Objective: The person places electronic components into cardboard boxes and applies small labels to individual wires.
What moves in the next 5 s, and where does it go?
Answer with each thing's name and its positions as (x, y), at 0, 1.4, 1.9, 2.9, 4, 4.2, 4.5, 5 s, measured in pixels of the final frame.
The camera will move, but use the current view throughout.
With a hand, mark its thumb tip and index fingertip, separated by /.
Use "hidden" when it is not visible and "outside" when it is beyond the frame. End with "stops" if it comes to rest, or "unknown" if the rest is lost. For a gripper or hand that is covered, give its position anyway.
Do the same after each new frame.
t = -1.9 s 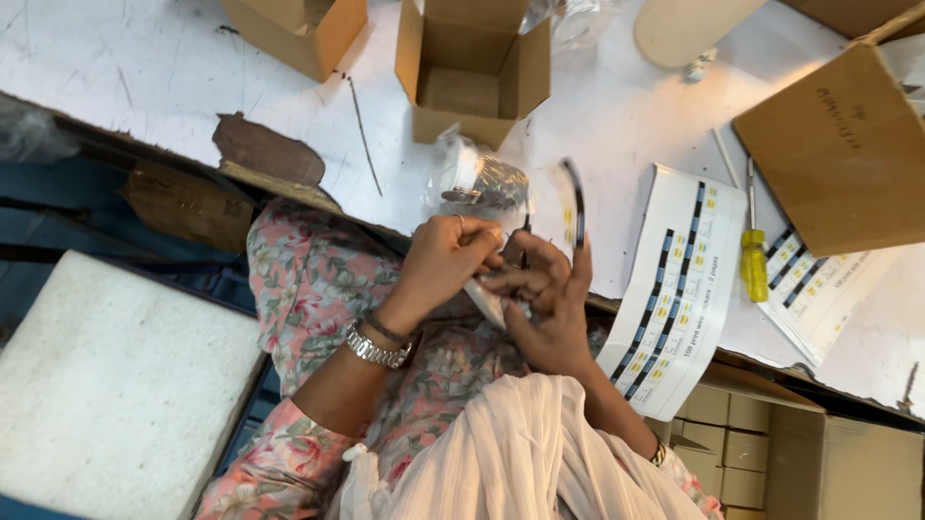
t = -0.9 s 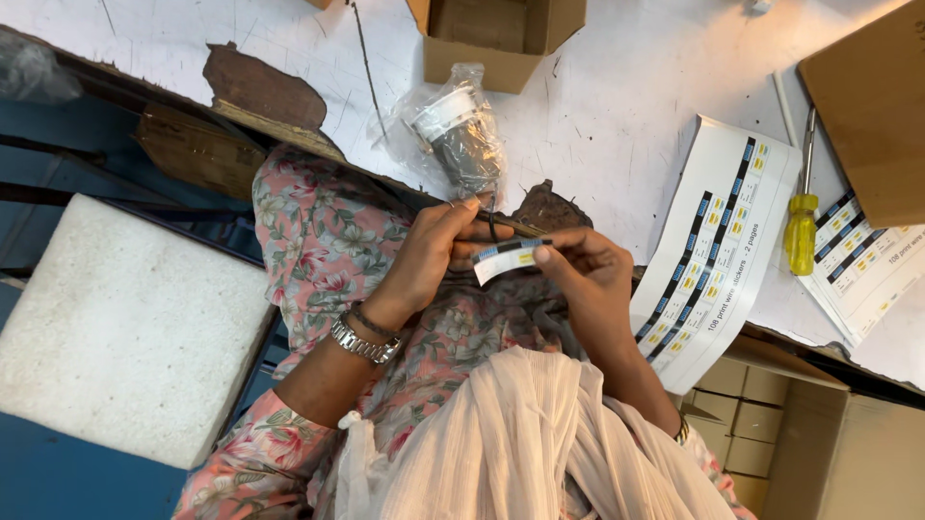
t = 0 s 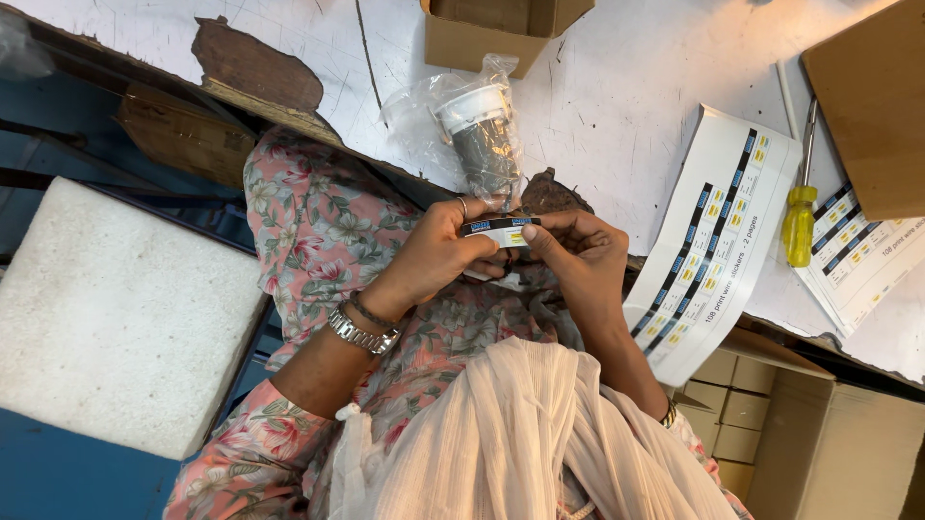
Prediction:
grey and white wired light fixture in clear plastic bag: (483, 137) (497, 143) (496, 144) (499, 148) (504, 149) (501, 150) (503, 152) (501, 163)
small black, blue and yellow printed wire label: (502, 231) (527, 237) (528, 237) (532, 235) (536, 236) (534, 236) (534, 236) (528, 243)
left hand: (497, 242)/(514, 206) (511, 238)/(502, 223) (510, 239)/(517, 228) (526, 245)/(531, 231) (531, 249)/(532, 236) (531, 250)/(532, 234) (529, 251)/(531, 234) (526, 256)/(529, 249)
right hand: (531, 228)/(534, 224) (542, 233)/(547, 228) (543, 234)/(547, 228) (543, 238)/(547, 232) (539, 244)/(568, 204) (538, 243)/(567, 203) (536, 245)/(567, 202) (532, 249)/(538, 221)

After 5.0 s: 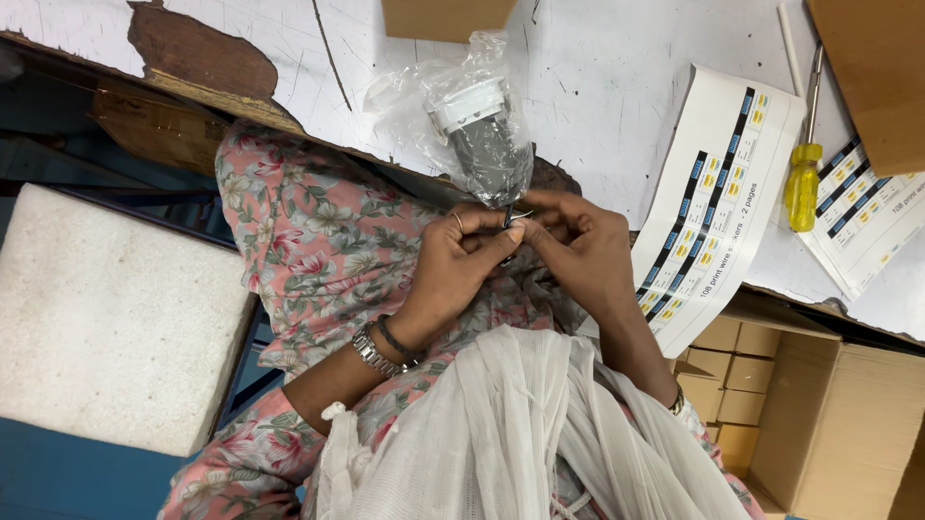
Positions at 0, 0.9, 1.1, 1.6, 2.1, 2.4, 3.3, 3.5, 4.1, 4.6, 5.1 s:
grey and white wired light fixture in clear plastic bag: (480, 136) (481, 140) (477, 144) (493, 158) (510, 162) (508, 162) (529, 175) (532, 174) (519, 173) (516, 171) (509, 173)
small black, blue and yellow printed wire label: (517, 220) (519, 233) (519, 235) (517, 247) (514, 268) (513, 271) (510, 281) (508, 281) (507, 277) (509, 271) (517, 268)
left hand: (516, 235)/(519, 226) (517, 258)/(522, 225) (513, 260)/(518, 229) (517, 233)/(524, 245) (516, 245)/(517, 259) (515, 246)/(514, 262) (519, 248)/(510, 268) (521, 249)/(513, 266) (515, 247)/(507, 269) (518, 247)/(515, 262) (521, 244)/(522, 254)
right hand: (521, 227)/(527, 195) (531, 224)/(534, 222) (535, 230)/(538, 223) (528, 253)/(541, 237) (529, 259)/(537, 246) (527, 262)/(537, 255) (518, 270)/(537, 264) (520, 268)/(539, 263) (516, 269)/(533, 258) (529, 266)/(529, 260) (525, 265)/(534, 268)

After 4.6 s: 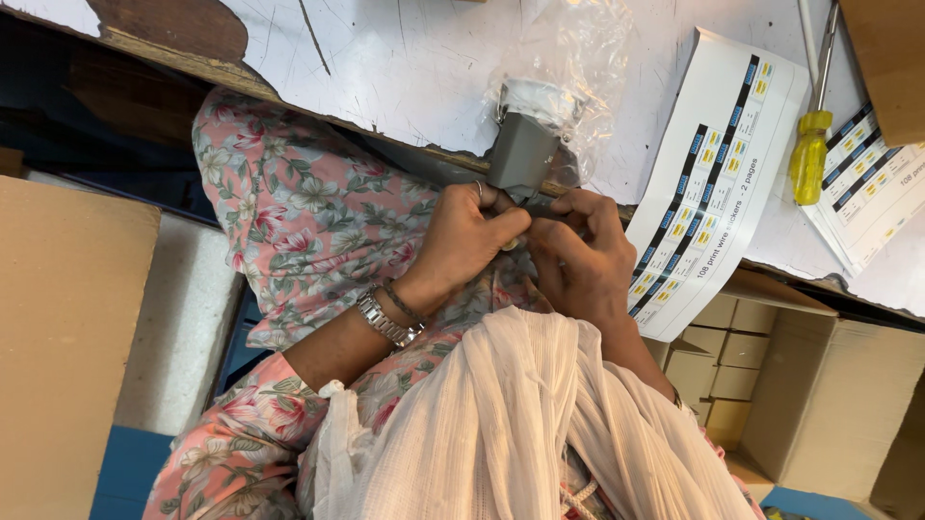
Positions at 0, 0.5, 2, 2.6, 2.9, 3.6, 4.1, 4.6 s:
grey and white wired light fixture in clear plastic bag: (526, 134) (517, 137) (523, 126) (524, 119) (516, 110) (517, 122) (515, 123) (504, 118)
small black, blue and yellow printed wire label: (513, 241) (521, 239) (532, 229) (538, 229) (529, 221) (528, 221) (524, 229) (486, 264)
left hand: (523, 216)/(519, 233) (526, 214)/(527, 225) (534, 209)/(529, 222) (539, 198)/(537, 213) (535, 188)/(534, 201) (511, 199)/(538, 204) (526, 196)/(540, 193) (533, 187)/(544, 183)
right hand: (534, 236)/(536, 229) (530, 235)/(539, 238) (543, 235)/(542, 233) (541, 243)/(543, 235) (526, 256)/(533, 248) (534, 239)/(545, 234) (518, 265)/(525, 256) (491, 296)/(502, 288)

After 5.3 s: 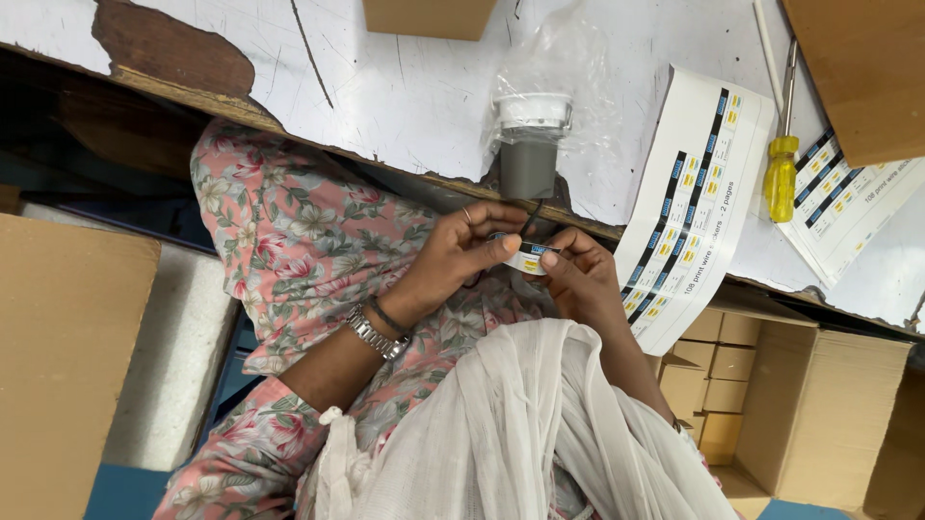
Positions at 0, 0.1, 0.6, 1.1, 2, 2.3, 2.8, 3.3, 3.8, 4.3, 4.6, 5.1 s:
small black, blue and yellow printed wire label: (525, 256) (518, 253) (523, 243) (521, 239) (518, 239) (524, 240) (528, 240) (532, 236) (534, 226) stops
left hand: (511, 241)/(522, 218) (511, 252)/(519, 224) (505, 237)/(509, 235) (501, 232)/(506, 232) (500, 226)/(509, 221) (506, 229)/(515, 220) (511, 229)/(504, 216) (515, 238)/(523, 229) (536, 239)/(534, 223) stops
right hand: (551, 254)/(552, 251) (549, 253)/(550, 250) (540, 242)/(547, 243) (545, 238)/(552, 239) (539, 238)/(545, 238) (539, 238)/(547, 239) (543, 236)/(549, 238) (547, 232)/(553, 234) stops

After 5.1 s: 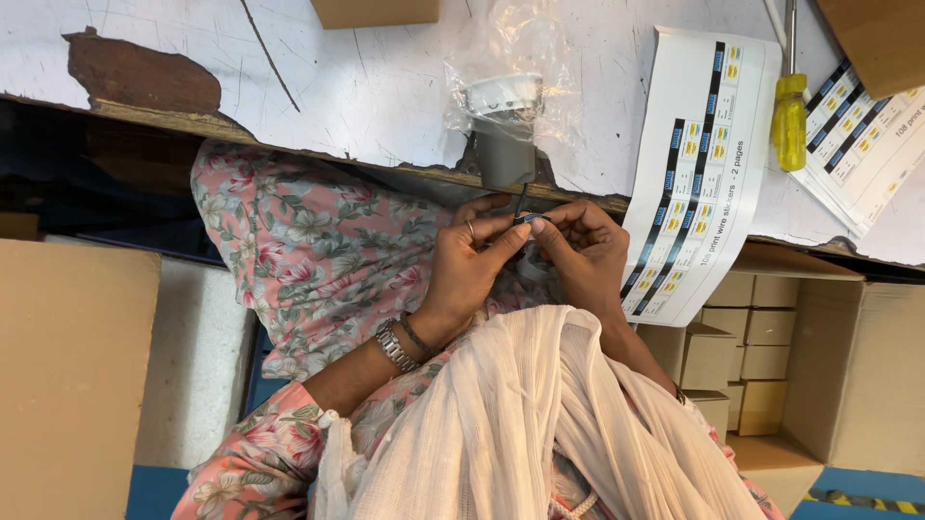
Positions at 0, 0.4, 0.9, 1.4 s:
small black, blue and yellow printed wire label: (528, 220) (525, 219) (526, 238) (522, 242)
left hand: (522, 231)/(529, 219) (518, 232)/(528, 219) (512, 241)/(522, 235) (516, 241)/(515, 247)
right hand: (539, 221)/(544, 222) (532, 224)/(541, 217) (533, 248)/(526, 219) (536, 231)/(525, 227)

